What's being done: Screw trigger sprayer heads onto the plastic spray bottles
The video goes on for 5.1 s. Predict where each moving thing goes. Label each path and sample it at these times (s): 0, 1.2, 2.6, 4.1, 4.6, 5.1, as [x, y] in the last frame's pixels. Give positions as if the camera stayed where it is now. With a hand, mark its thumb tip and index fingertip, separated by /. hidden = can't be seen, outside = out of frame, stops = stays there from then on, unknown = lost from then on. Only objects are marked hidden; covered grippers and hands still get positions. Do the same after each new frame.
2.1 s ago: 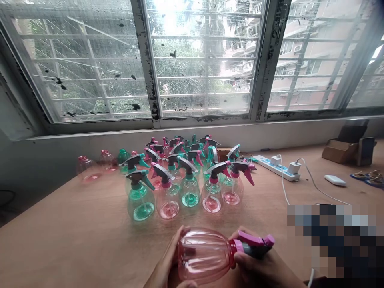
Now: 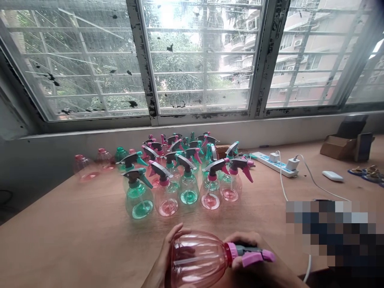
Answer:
pink spray bottle: [198, 259] [285, 198] [248, 183] stops
pink and black trigger sprayer: [250, 254] [292, 160] [247, 155] stops
pink spray bottle: [85, 169] [85, 169] [85, 169] [100, 131] [210, 253] [224, 244]
left hand: outside/[181, 226] outside/[197, 274] [89, 172]/[82, 169] [121, 158]/[79, 108] [195, 272]/[198, 221] [228, 281]/[208, 213]
right hand: [228, 268]/[225, 258] [294, 170]/[299, 175] [248, 153]/[247, 150] unknown

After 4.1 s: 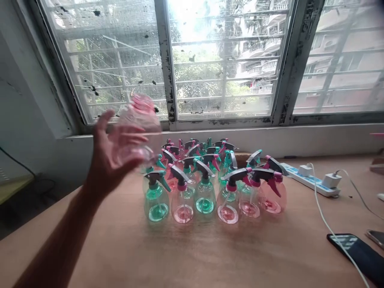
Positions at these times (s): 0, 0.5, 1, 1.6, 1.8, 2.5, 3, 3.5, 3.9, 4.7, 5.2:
pink spray bottle: [133, 132] [233, 270] [246, 265] [227, 269] [227, 272] [224, 272] [224, 268] [224, 279] [223, 283] [223, 279] [224, 287]
pink and black trigger sprayer: hidden hidden [331, 246] [278, 260] [279, 266] [281, 261] [279, 256] [277, 265] [279, 266] [277, 264] [275, 265]
left hand: [151, 158]/[120, 112] outside/[220, 233] outside/[231, 225] outside/[226, 233] [235, 272]/[227, 239] outside/[225, 243] outside/[228, 245] outside/[224, 245] outside/[231, 251] outside/[231, 252] outside/[237, 268]

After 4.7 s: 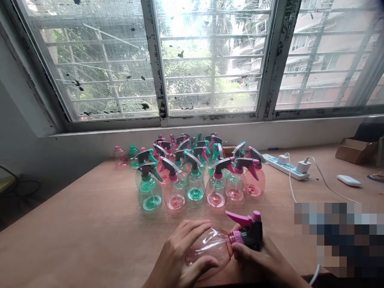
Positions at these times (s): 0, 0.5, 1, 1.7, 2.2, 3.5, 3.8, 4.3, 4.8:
pink and black trigger sprayer: [250, 230] [249, 231] [253, 229] [253, 226] stops
left hand: [218, 261]/[215, 226] [217, 259]/[219, 238] [209, 263]/[192, 207] [196, 249]/[191, 217] [195, 249]/[190, 215] [193, 264]/[186, 211] [201, 264]/[187, 212] [197, 255]/[196, 228] [187, 241]/[192, 217]
right hand: [231, 242]/[234, 242] [231, 246]/[234, 241] [234, 239]/[234, 241] [235, 236]/[235, 232] [235, 238]/[235, 236] stops

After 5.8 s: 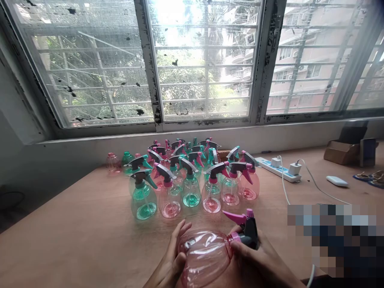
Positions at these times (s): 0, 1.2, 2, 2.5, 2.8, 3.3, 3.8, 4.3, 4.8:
left hand: [178, 250]/[184, 220] [188, 261]/[194, 233] [198, 283]/[186, 222] outside/[183, 220] [183, 257]/[196, 236] [183, 255]/[192, 225] [181, 255]/[191, 224] [181, 255]/[185, 223] [184, 251]/[184, 222]
right hand: [230, 241]/[232, 242] [233, 246]/[234, 243] [233, 241]/[235, 243] [233, 242]/[235, 244] [233, 247]/[234, 245] [232, 249]/[235, 247] [232, 244]/[236, 250] [231, 244]/[234, 249] [231, 243]/[234, 244]

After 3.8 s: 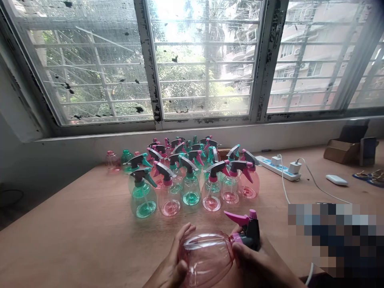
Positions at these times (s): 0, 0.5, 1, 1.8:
pink spray bottle: [206, 258] [206, 258] [204, 252] [218, 255]
pink and black trigger sprayer: [248, 230] [248, 230] [247, 229] [252, 218]
left hand: [181, 253]/[190, 222] [181, 254]/[184, 222] [184, 250]/[183, 220] outside/[203, 234]
right hand: [232, 243]/[236, 249] [231, 242]/[234, 248] [230, 241]/[234, 242] [241, 236]/[247, 246]

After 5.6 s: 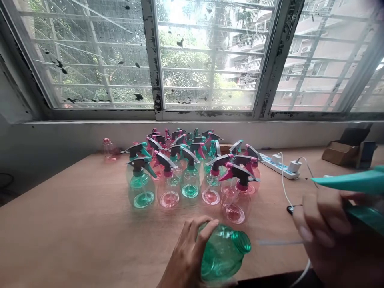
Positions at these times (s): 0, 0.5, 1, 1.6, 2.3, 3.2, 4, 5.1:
green spray bottle: [221, 252] [218, 242] [214, 246] [214, 238] [214, 250] [214, 257] [215, 249] [220, 238]
teal and black trigger sprayer: hidden [254, 210] [257, 224] [259, 226] [262, 233] [264, 241] [263, 232] [271, 231]
left hand: outside/[217, 223] [231, 278]/[205, 209] [211, 245]/[197, 207] [215, 259]/[197, 208] [206, 285]/[190, 212] unknown

